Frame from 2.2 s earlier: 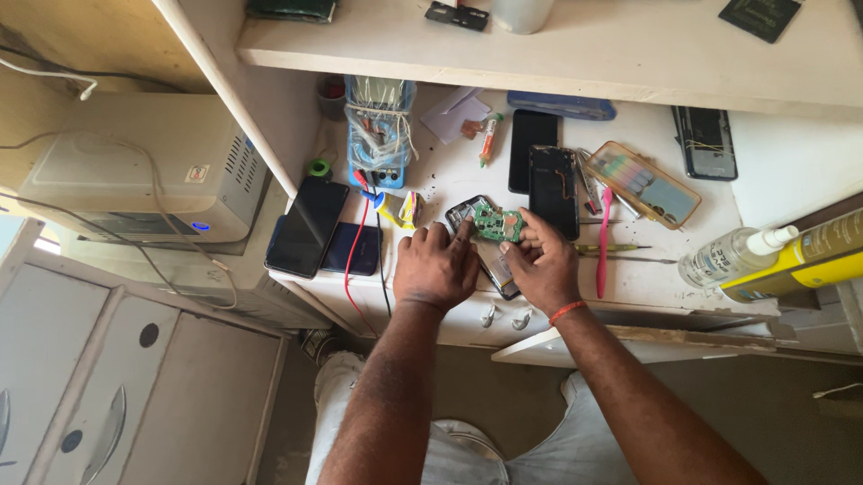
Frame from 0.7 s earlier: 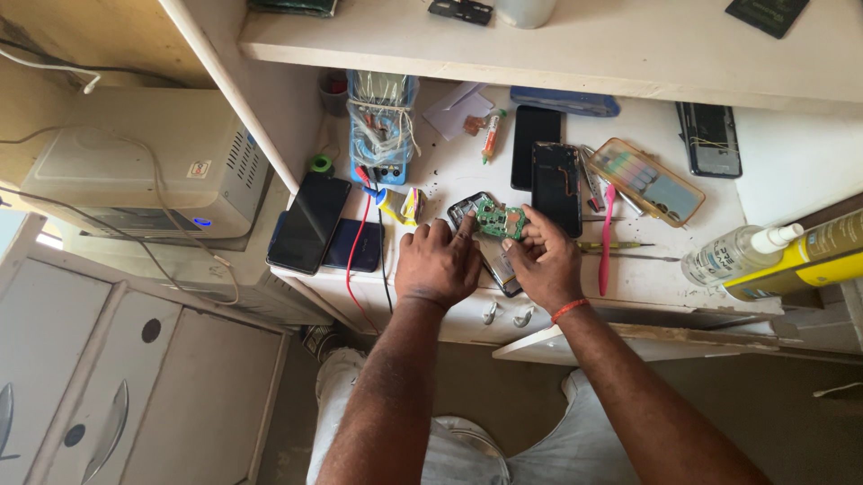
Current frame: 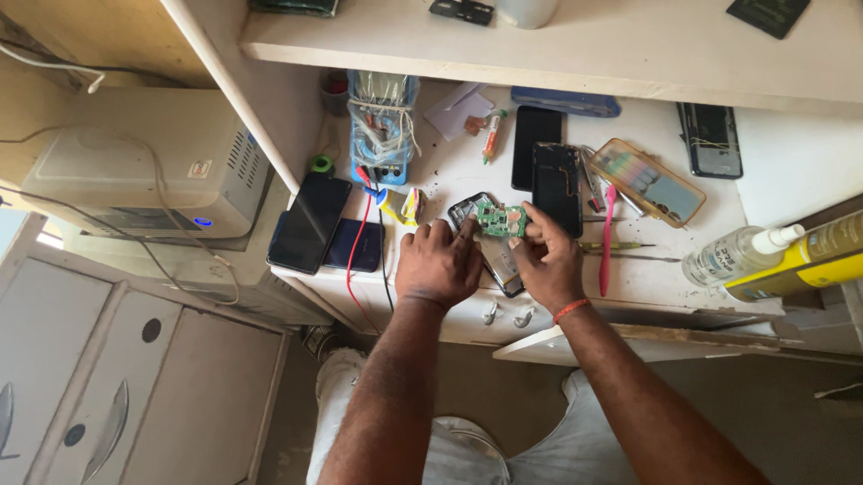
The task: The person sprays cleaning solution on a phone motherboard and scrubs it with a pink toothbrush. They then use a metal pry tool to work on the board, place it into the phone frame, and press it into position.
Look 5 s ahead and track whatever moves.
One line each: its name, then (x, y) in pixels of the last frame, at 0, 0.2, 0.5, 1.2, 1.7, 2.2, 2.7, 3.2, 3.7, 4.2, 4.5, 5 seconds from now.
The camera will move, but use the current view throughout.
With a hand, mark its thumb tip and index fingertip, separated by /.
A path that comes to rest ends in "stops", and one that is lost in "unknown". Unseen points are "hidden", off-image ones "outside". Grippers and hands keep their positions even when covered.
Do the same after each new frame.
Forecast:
green phone motherboard: (502, 220) (509, 217) (498, 242) (494, 234) stops
slim metal pry tool: (605, 220) (605, 220) (605, 220) (605, 220) (605, 220) (607, 225) (608, 230) (631, 215) (639, 212) (582, 235) (558, 253) (551, 258)
pink toothbrush: (605, 240) (605, 240) (605, 240) (605, 240) (605, 240) (605, 240) (635, 244) (629, 247) (634, 244) (643, 245) stops
left hand: (476, 250)/(472, 217) (476, 251)/(476, 218) (478, 253)/(475, 219) (475, 260)/(472, 223) (490, 261)/(460, 234) (490, 267)/(469, 231) (488, 262)/(465, 228) (486, 260)/(461, 235) (488, 260)/(463, 234) (478, 269)/(461, 236) (483, 262)/(473, 226) (485, 259)/(480, 218)
right hand: (514, 241)/(524, 206) (526, 230)/(534, 203) (525, 248)/(522, 243) (619, 266)/(621, 248) (633, 245)/(625, 228) (600, 217)/(593, 211) (630, 231)/(621, 227) (628, 218)/(621, 208) (632, 217)/(645, 201) (554, 242)/(560, 231) (529, 247)/(541, 246) (523, 246)/(539, 249)

